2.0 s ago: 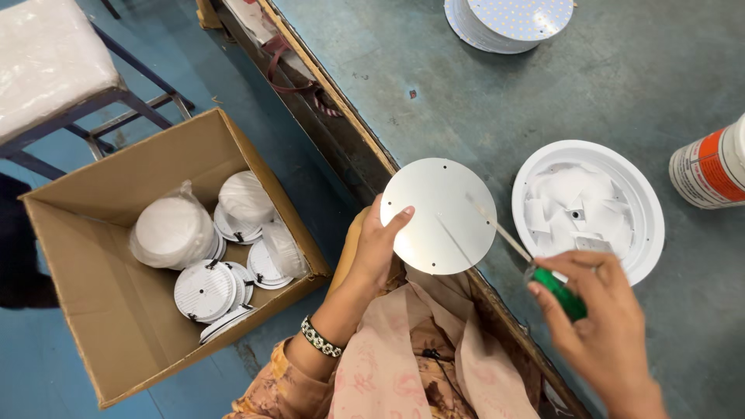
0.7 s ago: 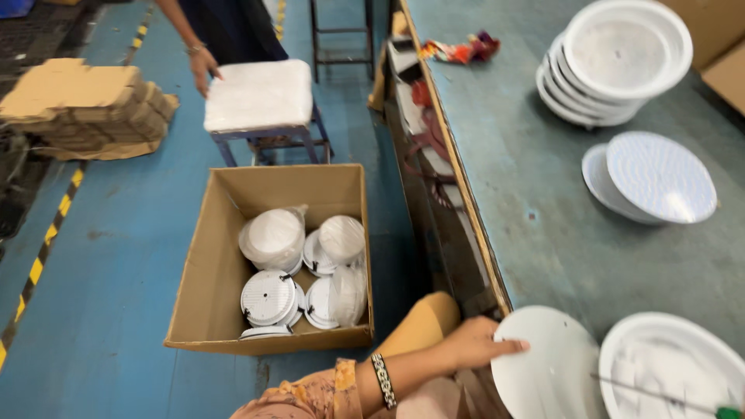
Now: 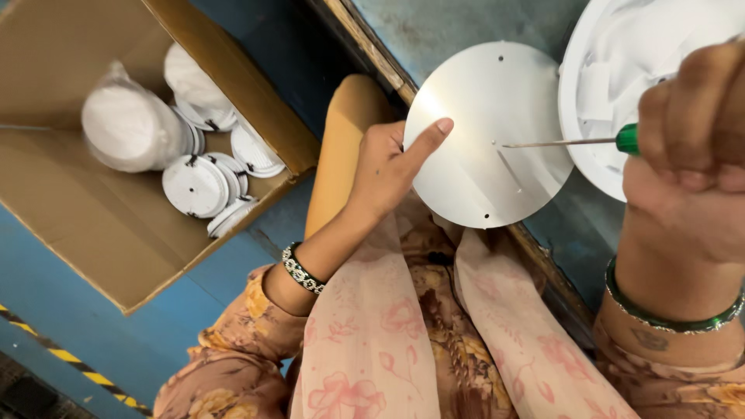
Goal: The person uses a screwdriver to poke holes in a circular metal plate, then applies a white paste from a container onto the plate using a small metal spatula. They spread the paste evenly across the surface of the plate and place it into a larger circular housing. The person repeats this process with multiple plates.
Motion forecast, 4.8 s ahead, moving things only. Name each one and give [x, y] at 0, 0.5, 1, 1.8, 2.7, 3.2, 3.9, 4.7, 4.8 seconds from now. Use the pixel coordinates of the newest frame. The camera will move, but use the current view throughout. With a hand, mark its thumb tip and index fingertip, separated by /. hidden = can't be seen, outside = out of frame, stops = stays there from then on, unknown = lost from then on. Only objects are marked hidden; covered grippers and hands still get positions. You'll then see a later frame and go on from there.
round metal plate: [491, 135] [493, 141] [493, 135] [491, 139] [495, 145] [469, 153] [451, 132] [476, 119] [474, 122]
green-handled screwdriver: [622, 140] [605, 153] [598, 155] [592, 156] [562, 149] [649, 164] [607, 122] [642, 133] [634, 138]
left hand: [444, 126]/[449, 154] [449, 129]/[453, 159] [452, 124]/[454, 156] [449, 126]/[453, 157] [446, 136]/[453, 152] [417, 127]/[429, 137] [413, 140]/[400, 97] [437, 153]/[423, 122] [436, 154]/[422, 119]
right hand: [728, 117]/[741, 171] [705, 156]/[713, 199] [647, 177]/[695, 199] [653, 188]/[696, 207] outside/[641, 170] outside outside/[743, 146] outside outside

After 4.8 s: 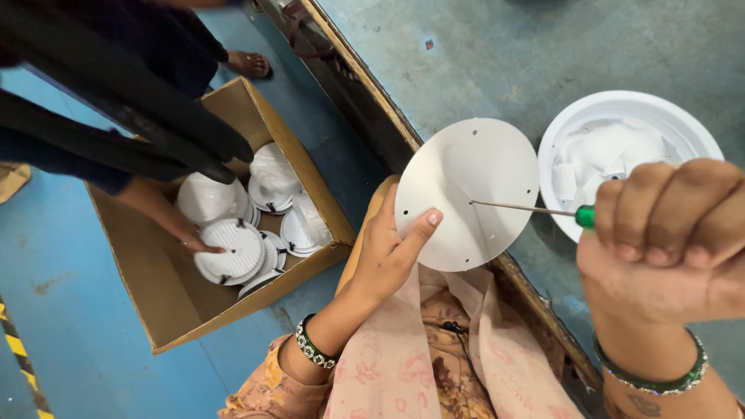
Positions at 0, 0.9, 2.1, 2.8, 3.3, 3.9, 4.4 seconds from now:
round metal plate: [467, 194] [408, 138] [398, 131] [490, 120] [482, 113] [470, 110] [495, 139]
green-handled screwdriver: [580, 215] [694, 160] [549, 208] [673, 244] outside outside outside
small flat metal spatula: [656, 276] [656, 276] [656, 276] [656, 276] [656, 276] [673, 242] [670, 226]
left hand: [438, 213]/[431, 190] [385, 172]/[373, 150] [360, 154]/[356, 120] [440, 140]/[442, 125] [448, 138]/[432, 109] [435, 127]/[427, 111] [465, 143]/[458, 123]
right hand: outside/[691, 257] [676, 137]/[625, 174] [560, 177]/[562, 179] [668, 165]/[679, 145] [679, 315]/[731, 267] [668, 272]/[656, 241] [704, 255]/[657, 223]

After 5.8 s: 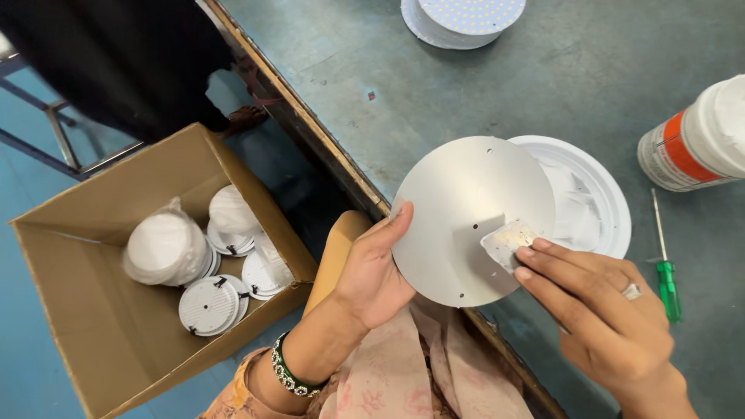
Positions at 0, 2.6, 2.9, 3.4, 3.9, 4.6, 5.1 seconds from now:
round metal plate: [473, 222] [425, 141] [371, 126] [397, 129] [405, 130] [398, 134] [404, 136]
small flat metal spatula: [512, 246] hidden outside outside outside [717, 140] outside
left hand: [401, 205]/[442, 201] [375, 126]/[398, 122] [331, 106]/[356, 103] [356, 107]/[380, 104] [360, 112]/[388, 107] [356, 119]/[379, 112] [363, 121]/[384, 115]
right hand: [547, 279]/[526, 260] outside outside outside outside outside/[711, 133] outside

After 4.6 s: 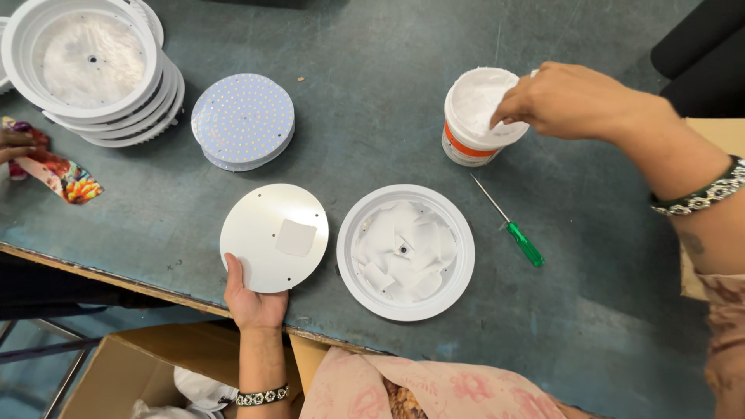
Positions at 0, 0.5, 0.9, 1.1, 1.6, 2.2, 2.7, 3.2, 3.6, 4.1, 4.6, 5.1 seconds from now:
round metal plate: [274, 237] [284, 230] [288, 225] [283, 226] [282, 230] [279, 228] [321, 175] [343, 196] [364, 208] [311, 202] [347, 202] [353, 206]
small flat metal spatula: [501, 121] [542, 82] [514, 79] [493, 86] [519, 109] [564, 102] [423, 146] [369, 212] [426, 219] [432, 229] [387, 211] [377, 231]
left hand: [225, 254]/[247, 229] [238, 244]/[257, 223] [242, 235]/[262, 219] [241, 234]/[261, 219] [239, 235]/[260, 220] [239, 234]/[257, 217] [260, 193]/[291, 171] [286, 187]/[326, 167] [294, 196]/[333, 171] [252, 211]/[288, 181] [301, 198]/[330, 170] [309, 196]/[330, 165]
right hand: [530, 114]/[496, 115] [545, 83]/[535, 74] [525, 82]/[512, 73] [515, 89]/[502, 82] [523, 110]/[519, 105] [575, 99]/[573, 94] [474, 154]/[470, 146] [406, 227]/[378, 217] [434, 231]/[416, 229] [449, 213]/[433, 203] [416, 224]/[398, 212] [411, 242]/[387, 233]

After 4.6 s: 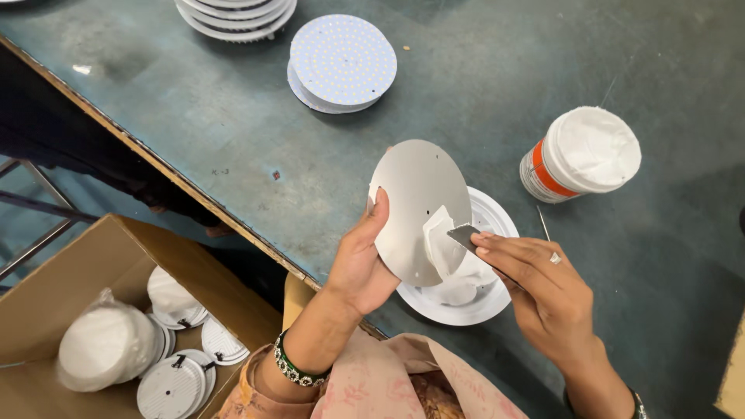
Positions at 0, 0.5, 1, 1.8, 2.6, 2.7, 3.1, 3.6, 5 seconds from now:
round metal plate: [421, 212] [427, 218] [433, 212] [426, 208] [431, 209] [429, 207] [424, 200] [418, 195] [473, 227]
small flat metal spatula: [468, 239] [445, 253] [464, 233] [455, 272] [470, 248] [470, 255] [470, 272] [487, 265] [527, 202]
left hand: [379, 193]/[411, 170] [389, 193]/[413, 166] [393, 195]/[421, 170] [384, 179]/[429, 171] [385, 183]/[421, 161] [382, 181]/[420, 161] [380, 178]/[407, 152] [376, 177]/[413, 159] [487, 266]/[473, 194]
right hand: [493, 263]/[483, 245] [476, 278]/[458, 261] [490, 255]/[477, 240] [497, 296]/[473, 284] [512, 268]/[485, 259] [512, 277]/[485, 267] [507, 291]/[485, 280] [527, 285]/[505, 275] [534, 199]/[529, 185]

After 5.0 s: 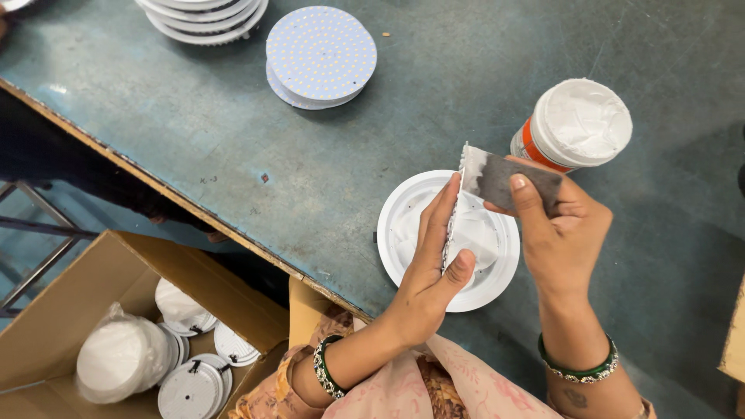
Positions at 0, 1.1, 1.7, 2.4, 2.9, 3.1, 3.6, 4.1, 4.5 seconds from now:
round metal plate: [454, 212] [435, 211] [428, 223] [412, 213] [417, 215] [417, 217] [417, 222] [418, 231] [415, 229]
small flat metal spatula: [510, 180] [461, 217] [428, 216] [415, 243] [407, 262] [409, 266] [483, 225] [433, 224] [451, 223]
left hand: [469, 251]/[453, 178] [455, 250]/[418, 177] [417, 274]/[401, 173] [369, 239]/[388, 170] [341, 223]/[432, 198] [346, 215]/[428, 197] [349, 208]/[418, 185] [354, 215]/[414, 185] [353, 209]/[415, 181]
right hand: [517, 176]/[511, 163] [464, 220]/[461, 199] [460, 248]/[448, 227] [439, 274]/[433, 254] [449, 295]/[423, 280] [455, 299]/[426, 288] [497, 243]/[487, 230] [473, 246]/[452, 235] [484, 239]/[473, 228]

